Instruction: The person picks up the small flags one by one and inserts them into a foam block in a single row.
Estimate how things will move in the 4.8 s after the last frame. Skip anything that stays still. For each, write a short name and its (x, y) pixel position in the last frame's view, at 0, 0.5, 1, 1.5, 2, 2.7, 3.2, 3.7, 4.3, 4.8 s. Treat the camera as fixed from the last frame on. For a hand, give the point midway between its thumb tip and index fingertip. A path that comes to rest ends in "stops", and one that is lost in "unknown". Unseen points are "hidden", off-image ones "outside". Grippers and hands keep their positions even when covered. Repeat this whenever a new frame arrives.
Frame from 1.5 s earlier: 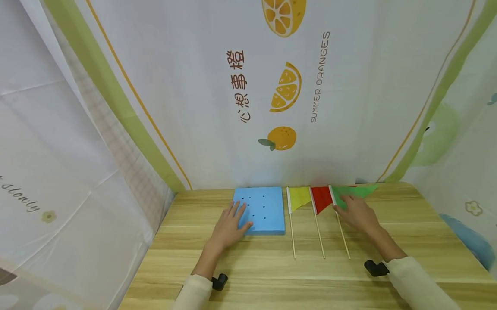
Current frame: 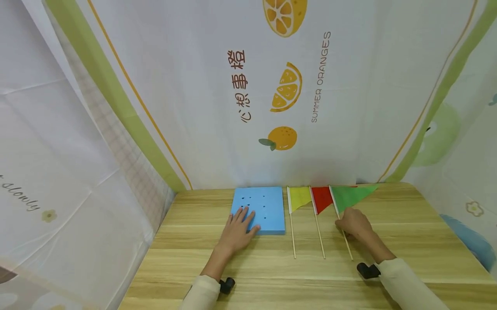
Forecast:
green pennant flag on a stick: (342, 202) (345, 203) (343, 196) (341, 188) (339, 178) (338, 169) (331, 165) (328, 158) (322, 154) (315, 150)
right hand: (341, 228) (341, 229) (341, 225) (340, 216) (336, 210) (332, 200) (328, 193) (322, 186) (315, 179) (307, 175)

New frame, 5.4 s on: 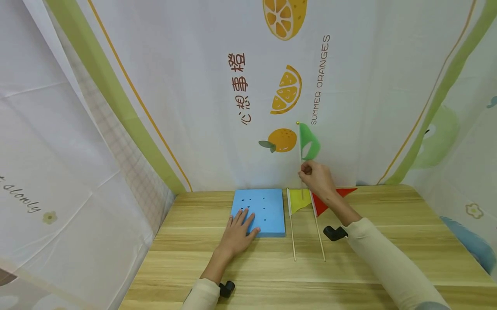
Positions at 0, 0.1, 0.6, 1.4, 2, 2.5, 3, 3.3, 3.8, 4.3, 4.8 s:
green pennant flag on a stick: (305, 148) (304, 148) (296, 145) (285, 146) (278, 149) (274, 152) (270, 156) (268, 158) (267, 161) stops
right hand: (297, 172) (296, 171) (288, 169) (277, 170) (270, 172) (266, 175) (261, 177) (260, 179) (260, 182) stops

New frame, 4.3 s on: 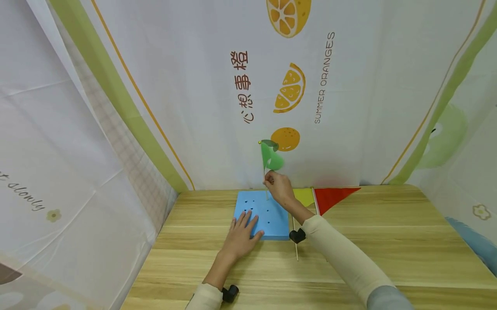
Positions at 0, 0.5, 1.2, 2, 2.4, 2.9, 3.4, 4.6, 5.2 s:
right hand: (260, 182) (262, 183) (276, 185) (297, 196) (308, 205) (318, 219) (318, 226) (325, 230) (326, 229)

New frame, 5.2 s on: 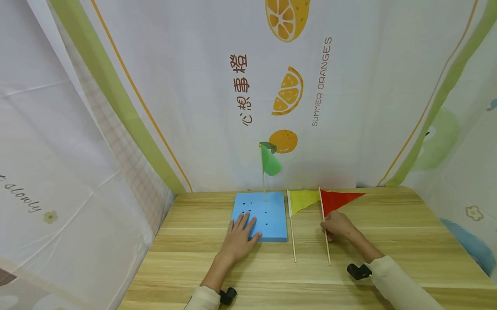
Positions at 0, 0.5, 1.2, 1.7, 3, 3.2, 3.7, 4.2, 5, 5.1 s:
red pennant flag on a stick: (328, 207) (325, 201) (325, 190) (323, 182) (319, 168) (319, 169) (317, 176) (308, 170) (299, 168) (297, 168)
right hand: (323, 230) (322, 226) (319, 218) (316, 212) (307, 200) (306, 199) (301, 194) (292, 190) (285, 186) (284, 186)

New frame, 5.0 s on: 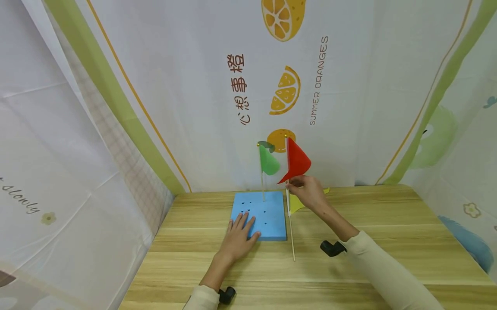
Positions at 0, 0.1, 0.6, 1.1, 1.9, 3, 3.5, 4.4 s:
red pennant flag on a stick: (294, 166) (292, 166) (284, 165) (279, 164) (272, 166) (266, 170) (266, 172) (266, 174)
right hand: (284, 185) (283, 185) (276, 182) (270, 180) (263, 181) (258, 186) stops

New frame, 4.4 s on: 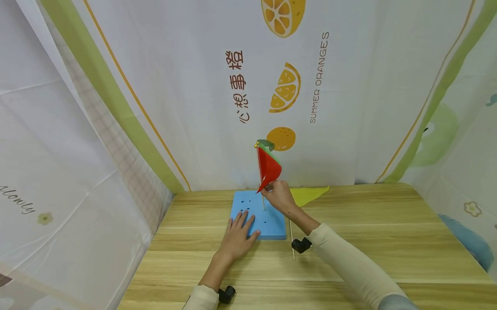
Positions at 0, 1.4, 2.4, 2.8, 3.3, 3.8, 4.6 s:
right hand: (258, 188) (258, 194) (280, 192) (288, 195) (294, 202) (293, 216) (288, 226)

